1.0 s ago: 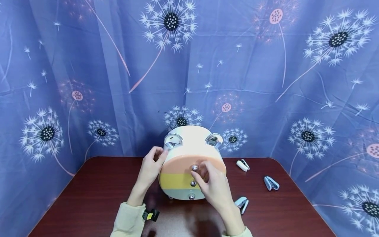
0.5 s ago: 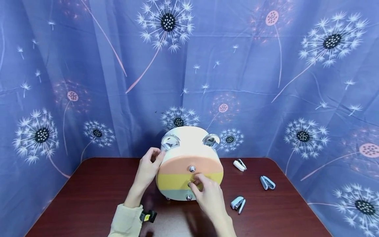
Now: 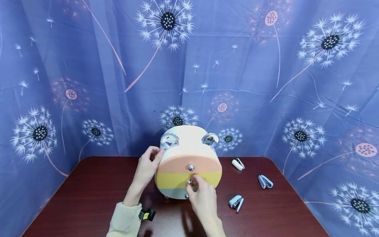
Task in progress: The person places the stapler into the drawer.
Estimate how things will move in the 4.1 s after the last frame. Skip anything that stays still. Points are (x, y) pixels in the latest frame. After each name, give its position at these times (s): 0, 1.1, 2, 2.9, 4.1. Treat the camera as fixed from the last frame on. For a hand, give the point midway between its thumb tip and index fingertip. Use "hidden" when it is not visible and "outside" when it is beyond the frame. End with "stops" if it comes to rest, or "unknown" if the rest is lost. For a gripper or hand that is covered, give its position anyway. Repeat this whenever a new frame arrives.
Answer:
yellow drawer: (187, 180) (189, 183) (191, 196) (192, 200) (193, 201)
right hand: (191, 181) (191, 187) (193, 207) (194, 215) (241, 194)

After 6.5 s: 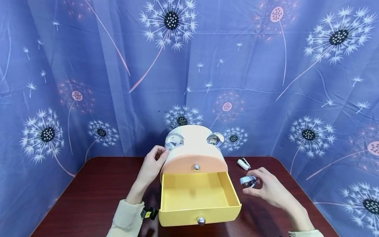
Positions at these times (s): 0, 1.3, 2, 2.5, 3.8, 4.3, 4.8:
light blue stapler: (249, 181) (191, 186) (178, 200) stops
right hand: (247, 184) (191, 193) (182, 203) (180, 204) (217, 187) (268, 173) (276, 168)

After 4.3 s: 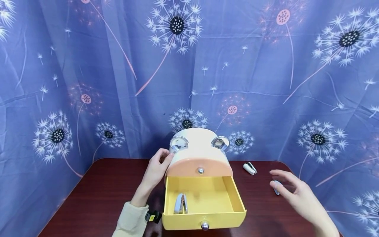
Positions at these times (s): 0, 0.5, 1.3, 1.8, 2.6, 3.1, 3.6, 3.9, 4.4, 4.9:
light blue stapler: (277, 188) (277, 188) (278, 185) (279, 186) (271, 167) (252, 166) (229, 176) (214, 186) (200, 196) (198, 199)
right hand: (274, 178) (283, 173) (279, 185) (282, 188) (269, 167) (251, 166) (227, 177) (214, 186) (202, 199) (200, 201)

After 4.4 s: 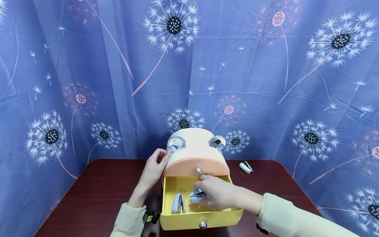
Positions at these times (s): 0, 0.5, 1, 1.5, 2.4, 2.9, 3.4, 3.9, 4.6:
right hand: (200, 199) (198, 201) (198, 203) (194, 199) (247, 164) (249, 158) (248, 162) (247, 168) (248, 164)

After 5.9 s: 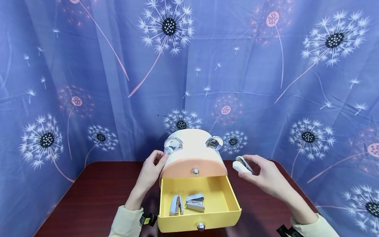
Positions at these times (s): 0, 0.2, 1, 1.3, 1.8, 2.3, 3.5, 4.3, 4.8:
white stapler: (242, 166) (234, 174) (212, 188) (211, 193) (209, 199) (207, 198) (204, 194) stops
right hand: (242, 166) (233, 174) (212, 190) (213, 195) (214, 200) (211, 199) (209, 206) (200, 227) (199, 219)

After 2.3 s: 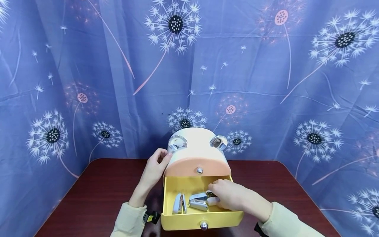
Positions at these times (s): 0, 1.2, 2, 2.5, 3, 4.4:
yellow drawer: (202, 206) (202, 206) (202, 206) (201, 202) (199, 194) (195, 184)
right hand: (215, 199) (214, 206) (204, 227) (203, 219) (201, 203) (200, 189)

